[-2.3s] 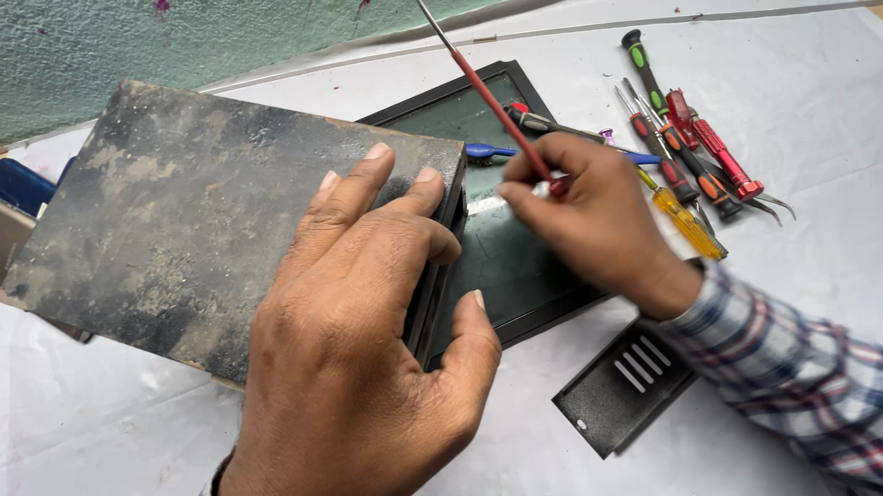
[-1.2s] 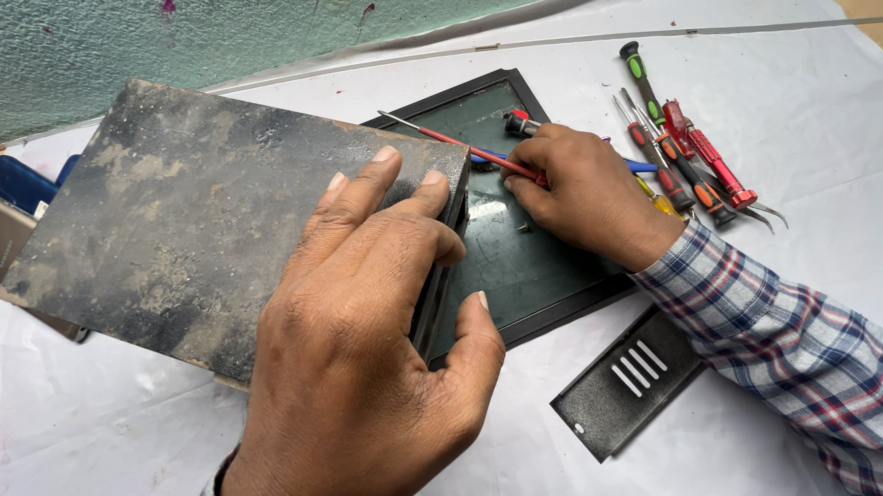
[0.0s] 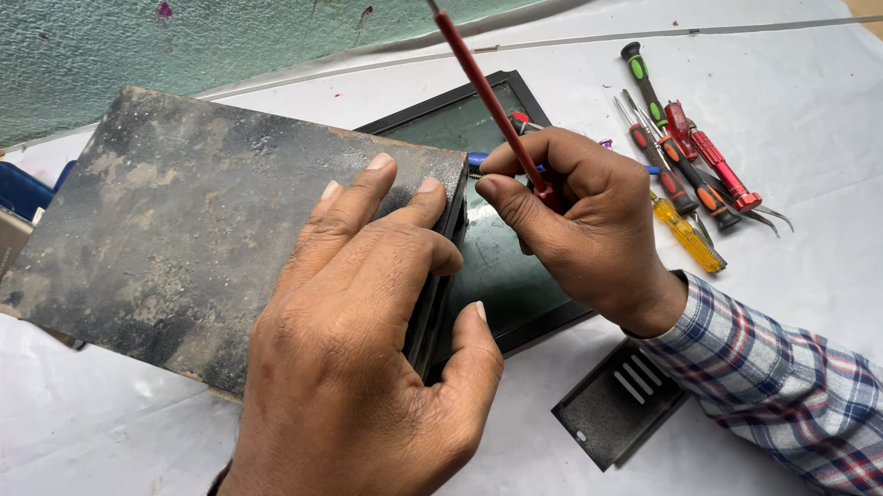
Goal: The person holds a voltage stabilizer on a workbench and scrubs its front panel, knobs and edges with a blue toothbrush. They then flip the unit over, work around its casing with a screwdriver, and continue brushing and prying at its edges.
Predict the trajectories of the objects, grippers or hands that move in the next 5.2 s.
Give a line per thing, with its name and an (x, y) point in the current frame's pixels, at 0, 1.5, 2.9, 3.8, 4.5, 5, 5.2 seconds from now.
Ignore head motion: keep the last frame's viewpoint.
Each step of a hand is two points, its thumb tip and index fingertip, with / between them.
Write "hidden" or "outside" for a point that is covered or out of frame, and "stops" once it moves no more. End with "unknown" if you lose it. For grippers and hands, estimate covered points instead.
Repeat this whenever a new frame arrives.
dusty black metal voltage stabilizer: (237, 245) (238, 248) (237, 248) (265, 257) (254, 257) stops
long red flathead screwdriver: (486, 94) (470, 102) (451, 97) (666, 208) (653, 221) stops
left hand: (462, 318)/(444, 265) (475, 367)/(458, 304) (483, 362)/(458, 299) (309, 189)/(166, 86) (156, 143)/(67, 110) (160, 151)/(67, 119) (164, 149)/(69, 115)
right hand: (489, 186)/(493, 173) (477, 176)/(480, 200) (476, 181)/(478, 191) (725, 240)/(716, 212) (715, 256)/(712, 215) (718, 257)/(720, 217) (717, 256)/(730, 223)

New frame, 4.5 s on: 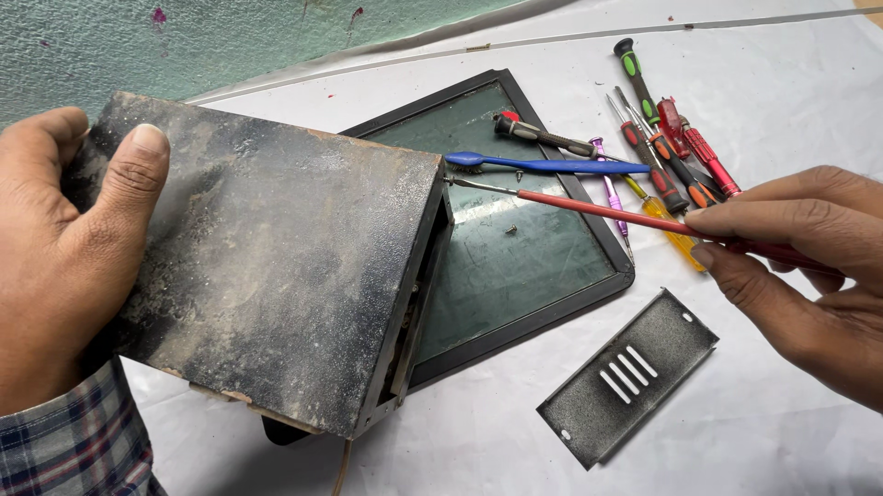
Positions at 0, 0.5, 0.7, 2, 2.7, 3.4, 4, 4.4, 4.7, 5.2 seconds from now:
dusty black metal voltage stabilizer: (248, 256) (248, 256) (249, 255) (254, 254) (252, 255) (248, 254) (248, 245) (222, 248) (222, 248) (191, 258)
long red flathead screwdriver: (642, 220) (642, 221) (642, 222) (636, 210) (637, 215) (633, 219) (673, 264) (628, 167) (519, 166) (507, 181)
small metal screw: (512, 229) (512, 229) (512, 229) (512, 229) (512, 229) (512, 229) (512, 229) (512, 229) (512, 229) (482, 274)
left hand: (151, 145)/(68, 114) (156, 153)/(68, 123) (160, 151)/(70, 119) (175, 160)/(74, 124) (174, 166)/(79, 125) (174, 164)/(78, 123) (190, 162)/(68, 114) (249, 212)/(138, 122) (314, 402)/(297, 282) (333, 428)/(311, 337)
right hand: (702, 255)/(699, 214) (704, 256)/(706, 216) (705, 255)/(718, 222) (728, 230)/(727, 238) (722, 225)/(718, 246) (695, 237)/(699, 250) (743, 291)/(725, 283) (676, 234)/(666, 222) (545, 226)/(542, 212) (518, 220)/(522, 210)

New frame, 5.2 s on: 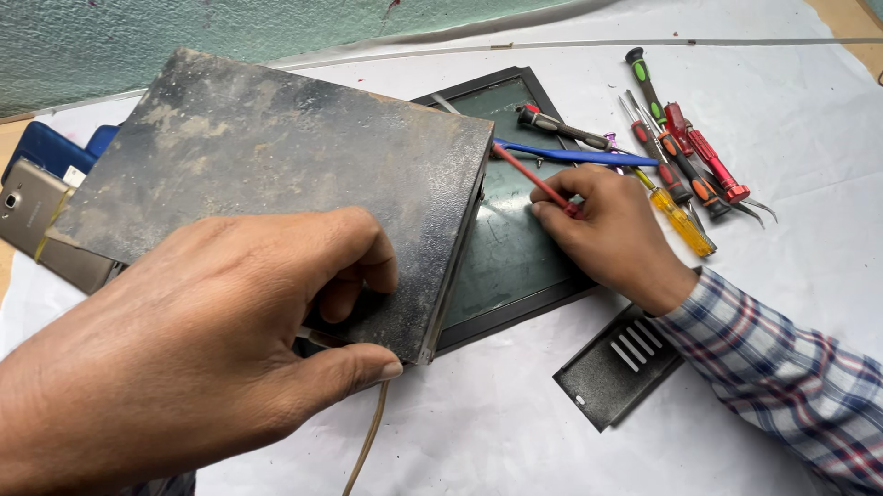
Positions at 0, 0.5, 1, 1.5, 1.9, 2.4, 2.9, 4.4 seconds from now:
dusty black metal voltage stabilizer: (283, 193) (274, 191) (265, 188) (269, 189) (270, 189) (272, 189) (269, 189) (302, 202)
long red flathead screwdriver: (524, 171) (473, 281) (418, 309) (406, 310) (400, 301) (390, 293) (365, 314) (617, 406)
small metal screw: (505, 251) (474, 297) (434, 356) (430, 359) (431, 359) (428, 359) (430, 357) (443, 353)
left hand: (380, 371)/(360, 289) (398, 364)/(363, 290) (406, 358)/(367, 303) (413, 363)/(374, 294) (408, 364)/(371, 297) (408, 366)/(373, 297) (395, 353)/(358, 304) (177, 103)/(94, 98)
right hand: (533, 208)/(537, 199) (503, 367)/(504, 348) (453, 375)/(449, 356) (452, 374)/(444, 355) (441, 376)/(448, 361) (438, 361)/(441, 366) (440, 377)/(447, 377) (686, 434)/(677, 388)

